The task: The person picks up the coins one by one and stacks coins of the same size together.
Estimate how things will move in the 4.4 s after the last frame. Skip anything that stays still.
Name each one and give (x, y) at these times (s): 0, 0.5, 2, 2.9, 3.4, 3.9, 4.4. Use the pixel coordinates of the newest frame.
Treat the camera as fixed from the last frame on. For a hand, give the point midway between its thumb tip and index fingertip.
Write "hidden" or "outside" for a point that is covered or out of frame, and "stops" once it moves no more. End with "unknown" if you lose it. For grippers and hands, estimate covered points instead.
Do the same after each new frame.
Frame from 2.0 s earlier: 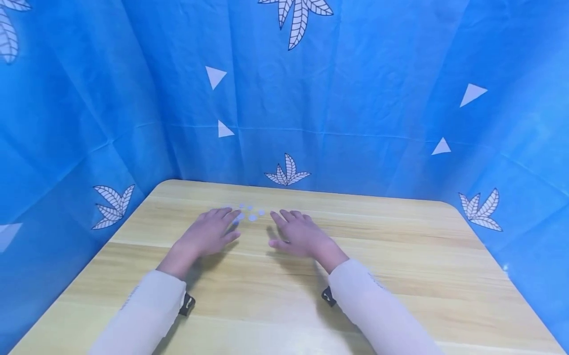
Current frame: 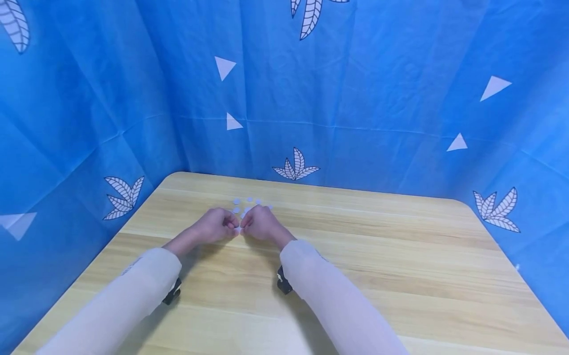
large silver coin: (238, 230) (233, 236) (220, 247) stops
left hand: (232, 230) (227, 236) (214, 248) (209, 250) (206, 244) (201, 226) (212, 219)
right hand: (238, 231) (232, 236) (219, 247) stops

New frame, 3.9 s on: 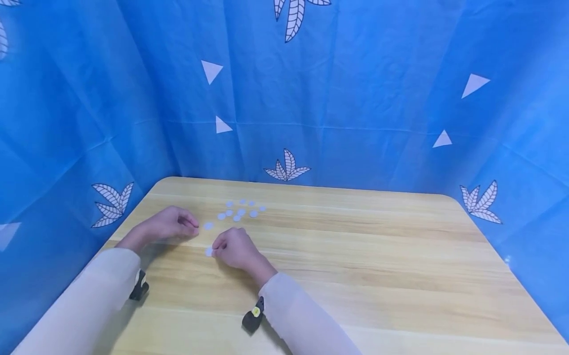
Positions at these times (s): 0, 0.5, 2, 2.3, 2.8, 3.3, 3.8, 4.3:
large silver coin: (209, 226) (209, 226) (205, 223) (201, 222) (201, 222) (204, 231) (203, 238) (203, 243)
left hand: (193, 230) (203, 222) (198, 223) (195, 220) (195, 219) (199, 227) (196, 234) (197, 241)

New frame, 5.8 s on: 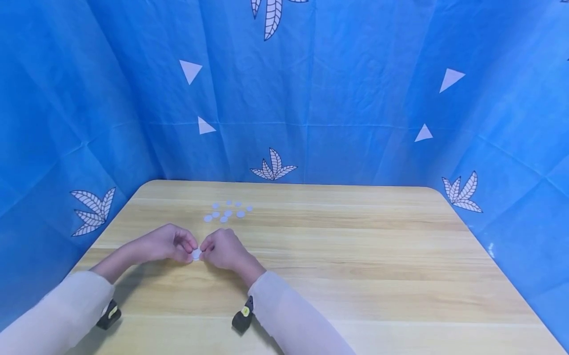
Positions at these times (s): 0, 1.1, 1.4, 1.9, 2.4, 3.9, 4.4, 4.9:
right hand: (196, 256) (196, 257) (198, 257) (198, 256) (202, 250) (235, 218) stops

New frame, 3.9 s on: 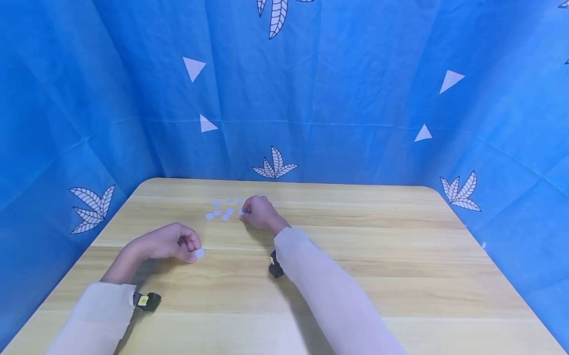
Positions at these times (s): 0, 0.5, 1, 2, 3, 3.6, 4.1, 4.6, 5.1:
large silver coin: (242, 214) (242, 213) (239, 216) (240, 218) (227, 235) (214, 250) (200, 255) stops
right hand: (237, 216) (238, 214) (237, 218) (238, 216) (224, 234) (210, 249) (198, 254) stops

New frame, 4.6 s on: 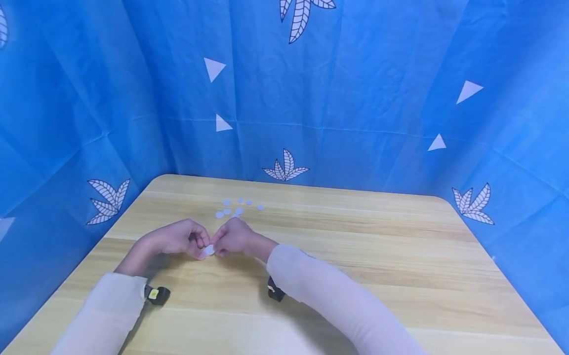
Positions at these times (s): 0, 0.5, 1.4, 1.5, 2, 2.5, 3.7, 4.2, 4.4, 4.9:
right hand: (209, 249) (208, 251) (208, 249) (207, 249) (207, 248) (209, 246) (237, 204) (237, 208) stops

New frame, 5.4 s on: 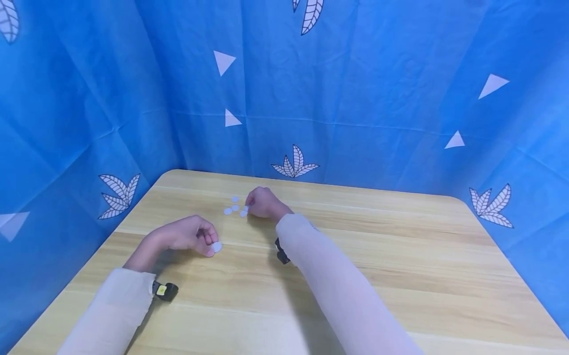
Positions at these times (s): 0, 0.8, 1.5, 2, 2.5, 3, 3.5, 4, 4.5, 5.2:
large silver coin: (246, 209) (251, 209) (256, 217) (250, 225) (239, 235) (227, 241) (221, 246) stops
right hand: (243, 209) (248, 210) (251, 214) (245, 223) (234, 233) (222, 240) (218, 244) (217, 246) (219, 246) (215, 253)

